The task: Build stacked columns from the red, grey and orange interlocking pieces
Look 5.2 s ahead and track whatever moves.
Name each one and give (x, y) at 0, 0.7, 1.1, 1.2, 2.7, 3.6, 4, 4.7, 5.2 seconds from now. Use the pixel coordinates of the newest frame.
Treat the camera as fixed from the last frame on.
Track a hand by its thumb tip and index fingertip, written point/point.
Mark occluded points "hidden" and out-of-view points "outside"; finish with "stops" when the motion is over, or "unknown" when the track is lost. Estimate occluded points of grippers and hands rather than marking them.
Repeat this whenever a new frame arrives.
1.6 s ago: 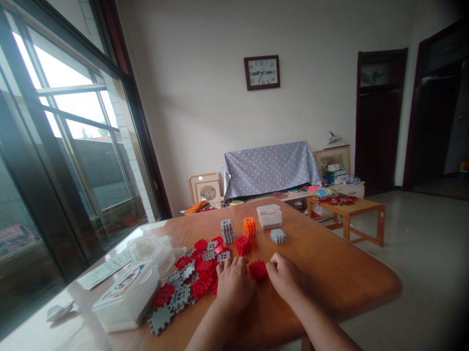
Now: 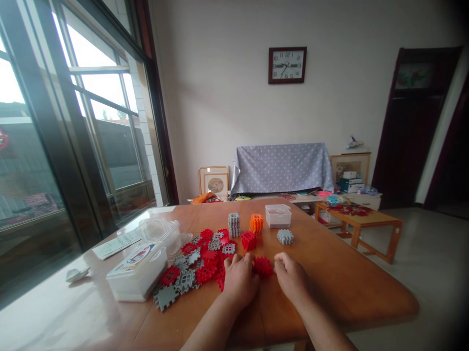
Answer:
red interlocking piece: hidden (244, 263) (244, 263) (244, 263) (238, 275) (261, 257) (259, 252) (260, 260) (261, 260)
left hand: (253, 278)/(256, 263) (243, 266)/(246, 254) (241, 269)/(240, 256) (241, 270)/(240, 258) (236, 285)/(236, 279) (258, 255)/(256, 256) (259, 265)/(256, 246) (264, 271)/(260, 255) (258, 271)/(258, 267)
right hand: (279, 262)/(275, 262) (280, 263)/(275, 259) (279, 263)/(275, 259) (279, 262)/(275, 259) (280, 260)/(276, 258) (272, 262)/(270, 266) (274, 258)/(271, 257) (281, 251)/(277, 255) (278, 258)/(273, 261)

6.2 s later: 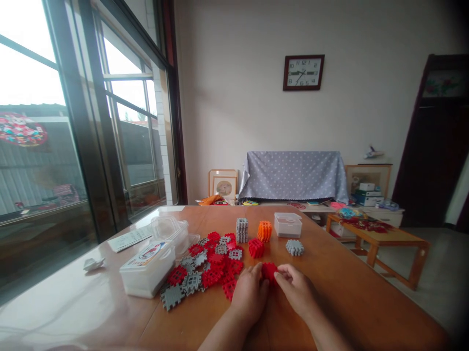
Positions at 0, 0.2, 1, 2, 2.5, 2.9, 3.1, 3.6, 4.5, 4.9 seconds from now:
red interlocking piece: hidden hidden (215, 262) (216, 259) (216, 257) (239, 252) (253, 256) (269, 259) (266, 265) (264, 266)
left hand: (266, 282)/(265, 265) (265, 284)/(262, 263) (263, 286)/(263, 272) (213, 263)/(208, 259) (209, 260)/(211, 254) (235, 255)/(230, 249) (245, 261)/(239, 254) (245, 284)/(248, 272) (252, 293)/(255, 269) (249, 290)/(251, 264)
right hand: (278, 273)/(277, 272) (280, 271)/(279, 272) (275, 279)/(274, 267) (280, 272)/(279, 267) (280, 271)/(279, 268) (275, 270)/(276, 256) (258, 270)/(258, 244) (272, 266)/(265, 251) (269, 276)/(261, 262) (268, 264)/(264, 249)

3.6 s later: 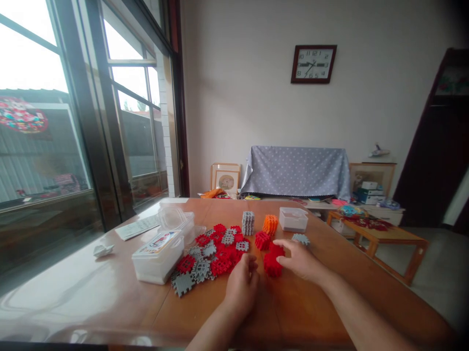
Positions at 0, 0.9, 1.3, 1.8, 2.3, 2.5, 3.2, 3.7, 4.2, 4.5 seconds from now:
left hand: (254, 274)/(257, 263) (261, 282)/(264, 260) (258, 279)/(259, 255) (255, 249)/(258, 253) (255, 246)/(260, 256) (254, 246)/(259, 258) (247, 246)/(244, 246) (244, 239)/(242, 236) (240, 234)/(242, 233) (234, 229)/(236, 229)
right hand: (280, 257)/(273, 243) (276, 267)/(268, 254) (276, 256)/(272, 242) (293, 255)/(288, 253) (291, 256)/(286, 254) (290, 257)/(284, 253) (295, 237)/(289, 241) (288, 236)/(287, 247) stops

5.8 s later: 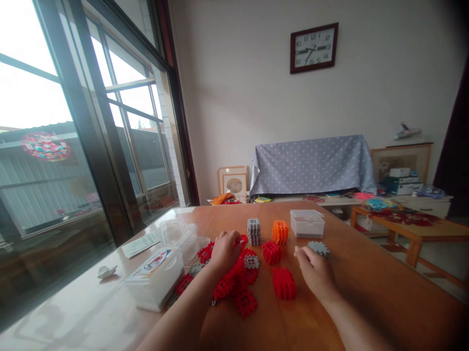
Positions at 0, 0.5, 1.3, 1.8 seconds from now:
red interlocking piece: hidden (242, 263) (266, 261) (281, 271)
left hand: (238, 246)/(240, 244) (247, 270)/(241, 259) (262, 274)/(267, 258) (280, 288)/(283, 263)

